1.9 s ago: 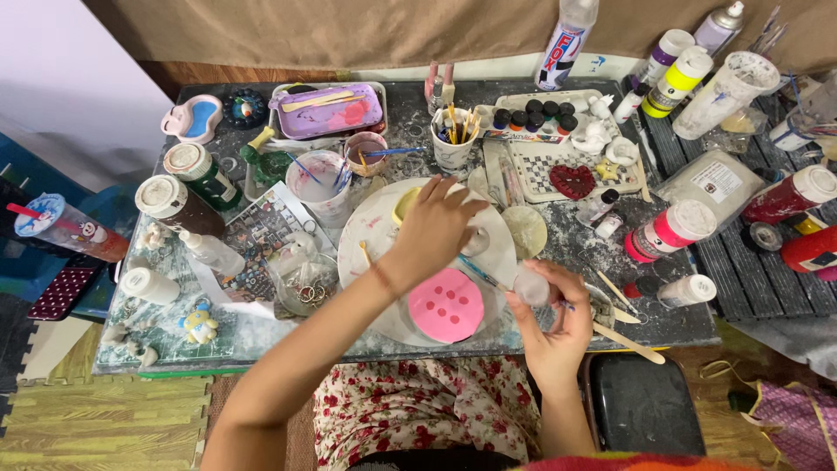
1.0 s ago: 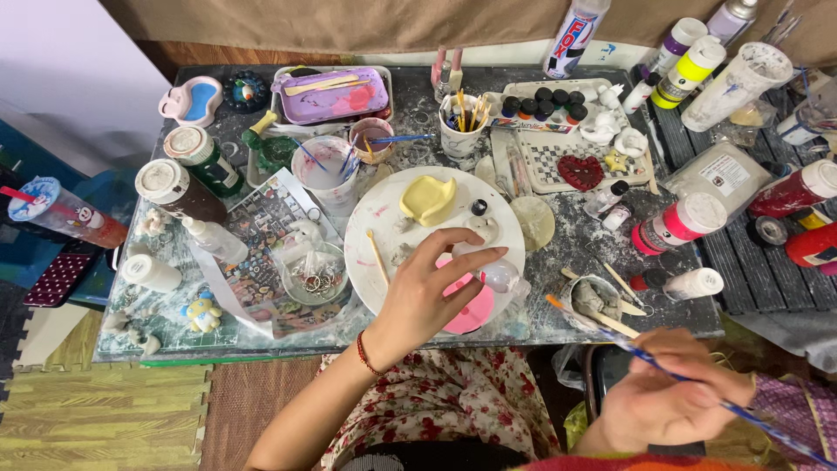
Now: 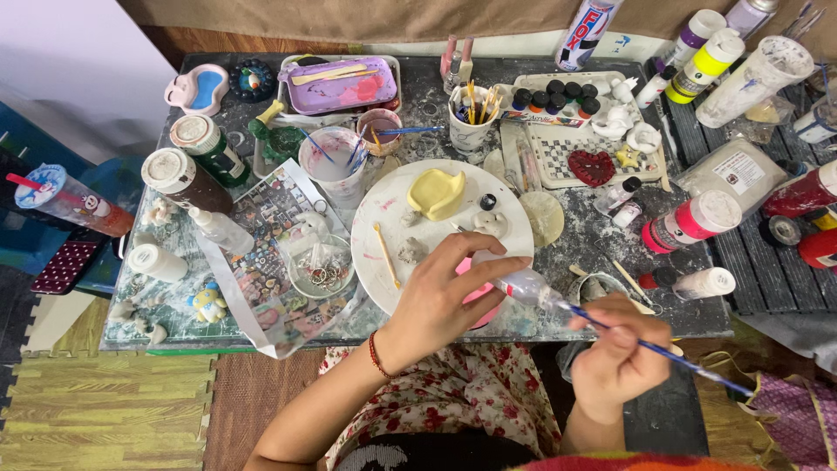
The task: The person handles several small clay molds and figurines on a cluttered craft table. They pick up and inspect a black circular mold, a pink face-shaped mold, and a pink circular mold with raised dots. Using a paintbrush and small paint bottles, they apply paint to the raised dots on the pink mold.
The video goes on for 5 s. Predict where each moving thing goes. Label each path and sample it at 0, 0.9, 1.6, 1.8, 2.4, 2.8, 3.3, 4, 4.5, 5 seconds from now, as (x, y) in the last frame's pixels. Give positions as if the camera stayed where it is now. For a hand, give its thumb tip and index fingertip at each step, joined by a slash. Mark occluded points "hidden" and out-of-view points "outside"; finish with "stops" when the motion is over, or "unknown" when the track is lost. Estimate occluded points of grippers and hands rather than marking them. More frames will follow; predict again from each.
blue-handled paintbrush: (641, 343) (654, 313) (589, 282) (585, 282) (558, 181) (527, 157) (533, 182) (549, 192) (565, 185) (566, 183)
small clear bottle with red and white label: (518, 283) (500, 269) (350, 222) (371, 197) (393, 189) (416, 199) (440, 230) (459, 220) (475, 219) (475, 197)
small black bottle cap: (488, 201) (488, 201) (488, 201) (488, 201) (488, 201) (484, 185) (471, 219) (487, 207) (502, 211) (504, 182)
left hand: (498, 295)/(522, 261) (484, 286)/(501, 249) (368, 238)/(351, 204) (383, 214)/(369, 179) (407, 208)/(392, 173) (425, 220)/(417, 180) (441, 254)/(449, 209) (466, 248)/(466, 195) (478, 244)/(483, 196) (488, 230)/(480, 171)
right hand: (621, 331)/(609, 314) (691, 311)/(670, 307) (632, 276)/(590, 286) (622, 278)/(583, 285) (504, 197)/(534, 186) (476, 190)/(501, 155) (478, 229)/(522, 201) (492, 218)/(537, 209) (509, 206)/(552, 195) (507, 189)/(552, 185)

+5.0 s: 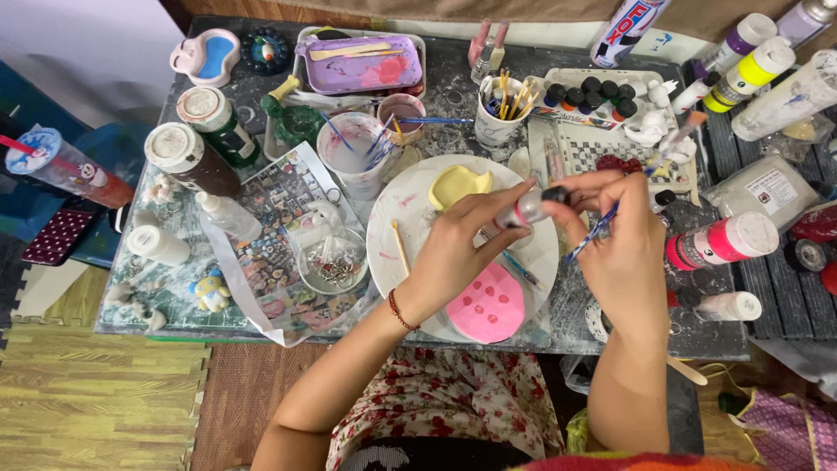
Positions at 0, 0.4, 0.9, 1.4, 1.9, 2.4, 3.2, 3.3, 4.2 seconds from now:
blue-handled paintbrush: (621, 203) (571, 183) (656, 295) (590, 338) (588, 329) (547, 407) (559, 406) (545, 370) (588, 324)
small clear bottle with red and white label: (522, 211) (528, 191) (526, 183) stops
small black bottle cap: (555, 196) (544, 179) (540, 169) stops
left hand: (525, 242)/(525, 180) (483, 323)/(469, 234) (491, 357)/(468, 242) (488, 340)/(453, 250) (486, 343)/(452, 252) (486, 338)/(455, 252) (482, 341)/(474, 259) (484, 340)/(471, 256) (485, 340)/(456, 251)
right hand: (551, 201)/(606, 203) (534, 184)/(564, 170) (686, 321)/(639, 296) (590, 332)/(591, 331) (577, 323)/(583, 322) (505, 375)/(516, 370) (530, 382)/(534, 375) (530, 365)/(537, 360) (586, 321)/(586, 323)

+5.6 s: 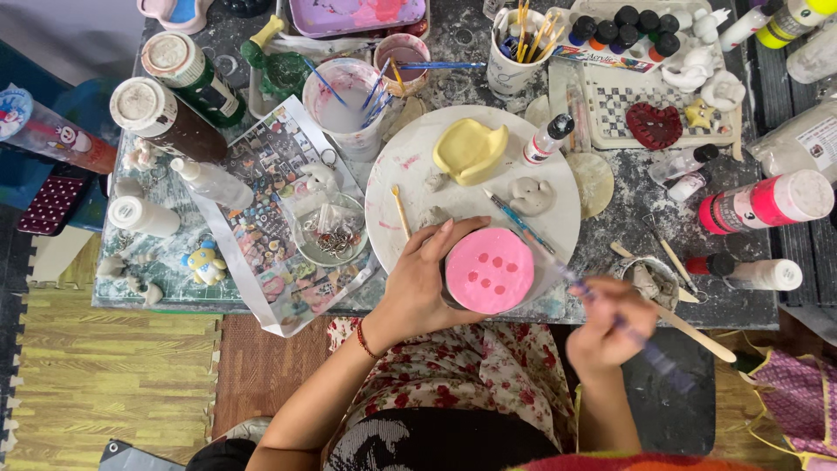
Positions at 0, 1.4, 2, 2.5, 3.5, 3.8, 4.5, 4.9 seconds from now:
blue-handled paintbrush: (615, 318) (601, 371) (576, 345) (598, 324) (651, 312) (548, 313) (592, 314) (661, 298)
right hand: (598, 302)/(597, 300) (594, 355)/(592, 351) (574, 343)/(575, 335) (599, 315)/(592, 321) (650, 300)/(641, 307) (542, 309)/(545, 308) (599, 304)/(595, 310) (669, 287)/(664, 296)

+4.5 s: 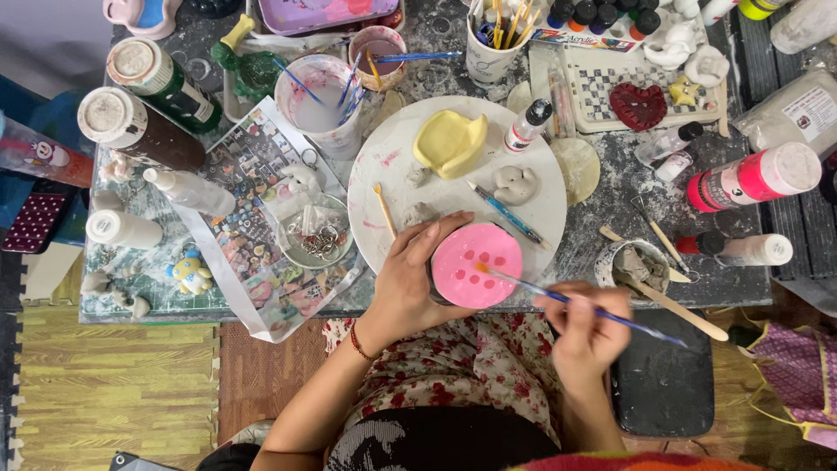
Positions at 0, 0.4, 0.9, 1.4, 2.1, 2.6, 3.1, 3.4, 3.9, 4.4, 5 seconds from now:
blue-handled paintbrush: (582, 305) (650, 285) (638, 131) (580, 142) hidden hidden (680, 296) (627, 272) (652, 259) (653, 245) (620, 287)
small clear bottle with red and white label: (524, 130) (524, 130) (524, 130) (510, 160) (455, 206) (462, 199) (475, 217) (485, 227) (480, 224) (471, 221) (486, 238)
small black bottle cap: (539, 111) (539, 111) (539, 111) (553, 140) (564, 191) (552, 200) stops
left hand: (481, 310)/(436, 219) (481, 308)/(437, 218) (478, 305)/(451, 211) (484, 309)/(432, 199) (453, 222)/(470, 201) (454, 226)/(460, 174) (464, 239)/(479, 197) (473, 249)/(488, 207) (465, 244)/(483, 203) (457, 244)/(469, 202) (474, 255)/(494, 222)
right hand: (589, 294)/(585, 300) (657, 274)/(654, 283) (613, 110)/(606, 110) (526, 152)/(547, 121) (550, 203)/(567, 168) (595, 172)/(590, 151) (700, 300)/(666, 268) (627, 265)/(601, 247) (681, 250)/(641, 248) (722, 244)/(658, 254) (610, 275)/(594, 261)

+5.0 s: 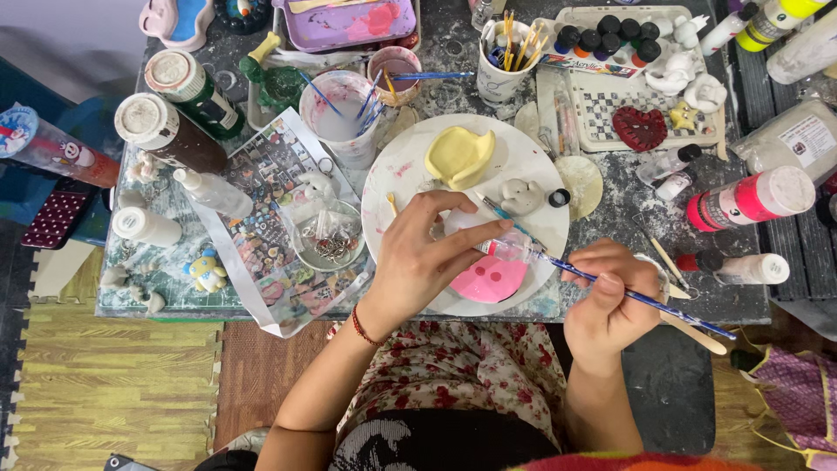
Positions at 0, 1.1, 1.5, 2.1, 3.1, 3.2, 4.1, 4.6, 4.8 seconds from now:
blue-handled paintbrush: (621, 290) (607, 338) (594, 332) (596, 365) (617, 356) (575, 310) (583, 373) (601, 375) (569, 379)
small clear bottle with red and white label: (494, 241) (442, 212) stops
left hand: (482, 258)/(502, 225) (446, 234)/(437, 193) stops
right hand: (612, 279)/(596, 267) (594, 332)/(581, 311) (586, 325)/(574, 310) (586, 334)/(574, 326) (595, 334)/(584, 321) (577, 320)/(571, 308) (595, 359)/(581, 347) (598, 366)/(591, 359) (584, 369)/(568, 359)

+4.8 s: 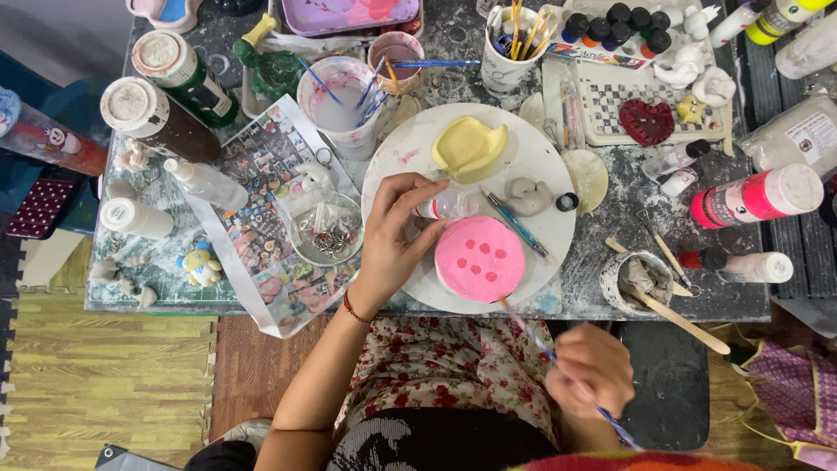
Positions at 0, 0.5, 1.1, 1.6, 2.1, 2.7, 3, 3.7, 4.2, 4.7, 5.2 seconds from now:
blue-handled paintbrush: (573, 377) (643, 317) (594, 330) (558, 363) (617, 333) (605, 229) (634, 179) (595, 145) (591, 153) (640, 182) (633, 266)
small clear bottle with red and white label: (445, 204) (445, 204) (448, 203) (445, 205) (448, 176) (540, 147) (539, 148) (540, 150) (545, 158) (543, 167) (543, 167)
small black bottle cap: (566, 201) (566, 201) (566, 201) (566, 201) (566, 201) (566, 201) (588, 172) (559, 140) (561, 150) stops
left hand: (448, 227)/(442, 185) (448, 228)/(441, 185) (450, 228)/(442, 184) (451, 228)/(443, 185) (467, 200)/(452, 155) (536, 165)/(540, 128) (536, 167)/(535, 134) (538, 169)/(536, 140) (539, 183)/(537, 150) (520, 192)/(508, 115) (490, 315)/(410, 238)
right hand: (589, 367)/(571, 356) (663, 309)/(622, 310) (618, 328)/(591, 319) (581, 366)/(553, 348) (630, 353)/(618, 320) (566, 219)/(598, 220) (578, 184)/(614, 191) (551, 150)/(587, 127) (552, 161)/(585, 136) (575, 179)/(613, 167) (578, 263)/(603, 278)

